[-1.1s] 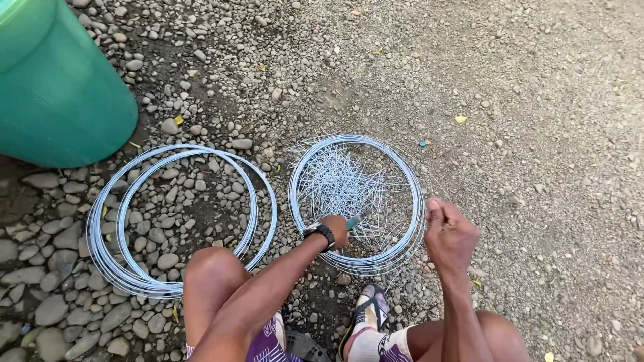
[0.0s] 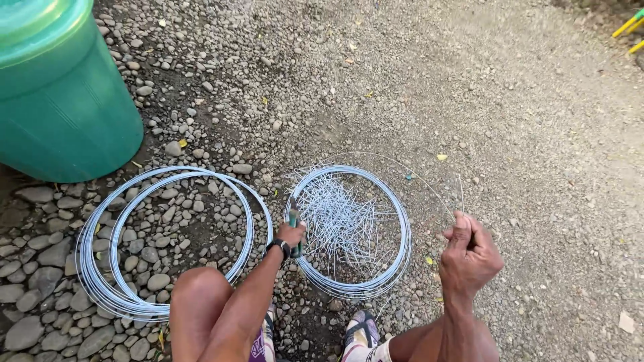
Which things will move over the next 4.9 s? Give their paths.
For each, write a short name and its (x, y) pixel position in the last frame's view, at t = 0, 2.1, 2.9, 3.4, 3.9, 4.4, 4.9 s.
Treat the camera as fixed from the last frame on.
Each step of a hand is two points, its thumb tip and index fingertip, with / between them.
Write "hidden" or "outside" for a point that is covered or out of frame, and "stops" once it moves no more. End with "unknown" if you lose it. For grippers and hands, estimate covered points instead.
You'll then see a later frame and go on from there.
green-handled cutting pliers: (294, 219) (333, 200) (351, 211) (351, 207) (344, 205) (340, 209) (323, 195)
long thin metal wire strand: (458, 215) (336, 182) (355, 189) (354, 184) (356, 197) (423, 197) (393, 197)
left hand: (303, 226)/(304, 230) (348, 196)/(349, 204) (367, 209)/(365, 210) (365, 202)/(364, 207) (360, 209)/(360, 207) (353, 207)/(353, 221) (342, 194)/(339, 193)

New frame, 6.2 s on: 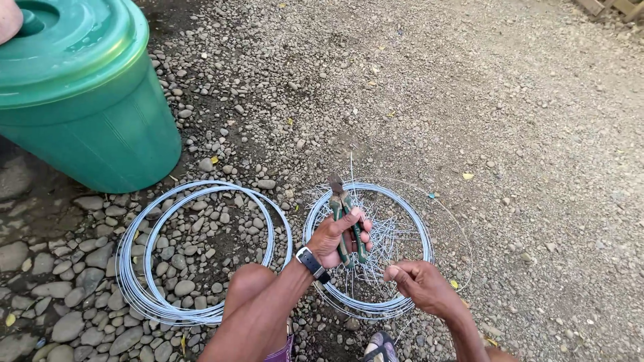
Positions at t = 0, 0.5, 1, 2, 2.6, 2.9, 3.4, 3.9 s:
green-handled cutting pliers: (343, 216) (341, 218) (352, 235) (378, 258) (390, 261) (388, 265) (383, 263) (382, 272)
long thin metal wire strand: (357, 241) (358, 253) (413, 267) (421, 246) (415, 250) (411, 256) (419, 283) (434, 257)
left hand: (358, 212)/(363, 222) (355, 214)/(360, 222) (366, 237)/(367, 245) (377, 280)/(375, 268) (390, 281)/(380, 275) (388, 285)/(380, 281) (379, 278)/(370, 271) (372, 286)/(365, 279)
right hand: (390, 271)/(393, 291) (391, 273)/(408, 292) (417, 265)/(445, 246) (421, 253)/(420, 247) (410, 259)/(407, 255) (410, 263)/(406, 262) (426, 288)/(419, 297) (435, 257)/(435, 269)

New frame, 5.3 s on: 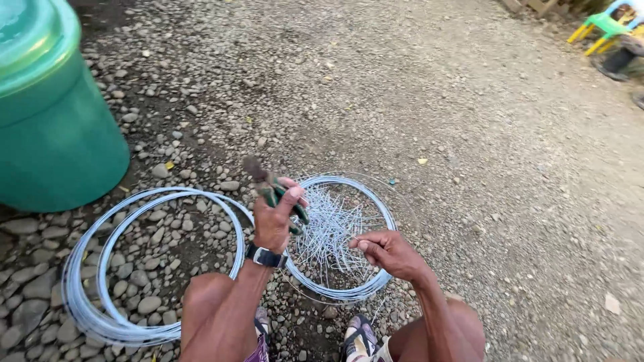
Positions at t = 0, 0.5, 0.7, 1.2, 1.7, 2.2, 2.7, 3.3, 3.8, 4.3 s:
green-handled cutting pliers: (271, 191) (290, 195) (310, 209) (314, 210) (306, 219) (314, 228) (337, 238) (341, 240) (345, 243) (344, 254)
long thin metal wire strand: (342, 244) (365, 219) (367, 208) (336, 206) (363, 245) (366, 237) (373, 213) (366, 222) (366, 229) (364, 241)
left hand: (298, 186)/(293, 183) (298, 178)/(307, 183) (320, 191)/(326, 201) (323, 200)/(337, 207) (318, 218)/(317, 222) (329, 233)/(323, 247) (339, 257)/(335, 252) (342, 258)/(336, 256) (348, 256)/(338, 256) (351, 265)/(344, 276)
right hand: (362, 243)/(350, 244) (384, 234)/(372, 230) (384, 235)/(371, 232) (363, 243)/(353, 232) (379, 245)/(390, 247) (380, 236)/(386, 223) (374, 220)/(375, 219) (365, 227)/(365, 225) (362, 238)/(363, 237) (366, 249)/(369, 261)

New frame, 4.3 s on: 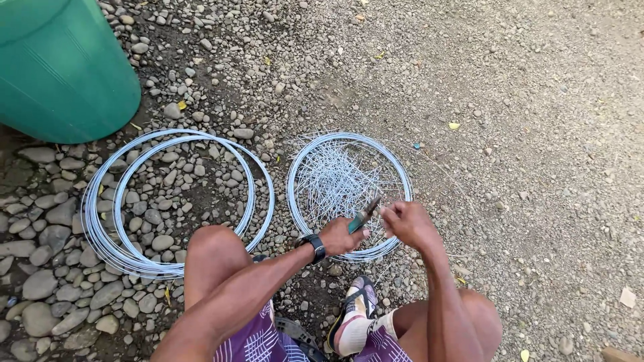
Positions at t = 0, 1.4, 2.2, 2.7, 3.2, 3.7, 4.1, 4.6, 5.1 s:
green-handled cutting pliers: (360, 218) (342, 216) (348, 206) (305, 162) (321, 176) (304, 177) (294, 173) (267, 172) (277, 171)
long thin metal wire strand: (382, 208) (401, 206) (548, 188) (530, 197) (448, 146) (312, 141) (289, 146) (269, 151) (283, 156)
left hand: (365, 230)/(357, 240) (328, 231)/(322, 229) (353, 227)/(364, 223) (318, 172)/(316, 174) (333, 181)/(334, 194) (312, 162)/(322, 170) (291, 152)/(306, 157) (273, 160)/(281, 169) (286, 162)/(291, 170)
right hand: (384, 216)/(386, 229) (403, 203)/(401, 210) (569, 204)/(564, 194) (539, 199)/(540, 195) (538, 189)/(501, 171) (351, 214)/(320, 245) (397, 196)/(391, 195) (453, 208)/(452, 202) (468, 202)/(475, 188)

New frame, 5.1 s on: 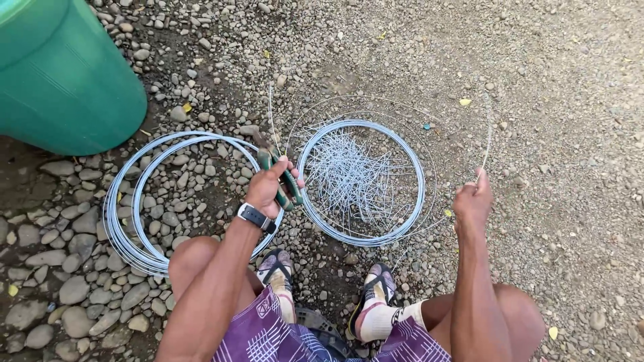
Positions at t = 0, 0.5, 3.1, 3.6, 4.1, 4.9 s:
green-handled cutting pliers: (274, 167) (305, 192) hidden hidden (190, 351) (349, 165)
long thin metal wire strand: (279, 151) (292, 158) (415, 171) (406, 176) (417, 171) (385, 186)
left hand: (282, 157)/(288, 165) (309, 179)/(315, 186) unknown
right hand: (472, 182)/(480, 167) (428, 185)/(449, 167) (429, 196)/(419, 194) (424, 195)/(414, 193) (429, 201)/(421, 182) (418, 231)/(409, 214)

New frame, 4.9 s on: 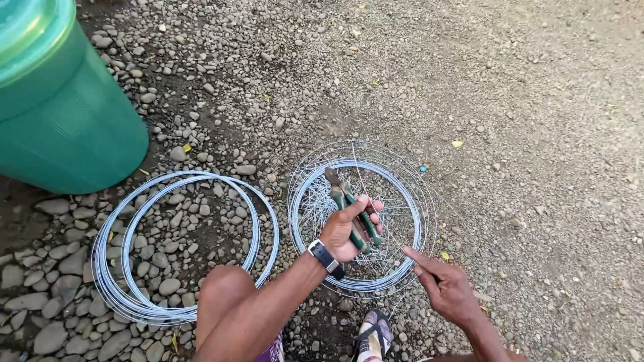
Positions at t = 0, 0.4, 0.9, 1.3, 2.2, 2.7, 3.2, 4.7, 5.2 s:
green-handled cutting pliers: (348, 206) (346, 210) (362, 261) (352, 246) (368, 249) (372, 247) (368, 248) (347, 236) (313, 210)
long thin metal wire strand: (382, 226) (377, 249) (412, 282) (401, 268) (402, 226) (401, 231) (393, 235) (380, 244) (344, 249)
left hand: (364, 199)/(370, 203) (360, 210)/(365, 218) (377, 280)/(369, 285) (367, 260)/(361, 267) (365, 271)/(361, 264) (369, 267)/(364, 264) (368, 267)/(359, 265) (362, 236)/(360, 236) (326, 203)/(330, 206)
right hand: (417, 273)/(407, 254) (417, 270)/(415, 273) (422, 277)/(442, 253) (421, 268)/(434, 255) (402, 233)/(402, 228) (398, 235)/(399, 234) (391, 243)/(390, 243) (386, 247)/(396, 237) (370, 257)/(371, 268)

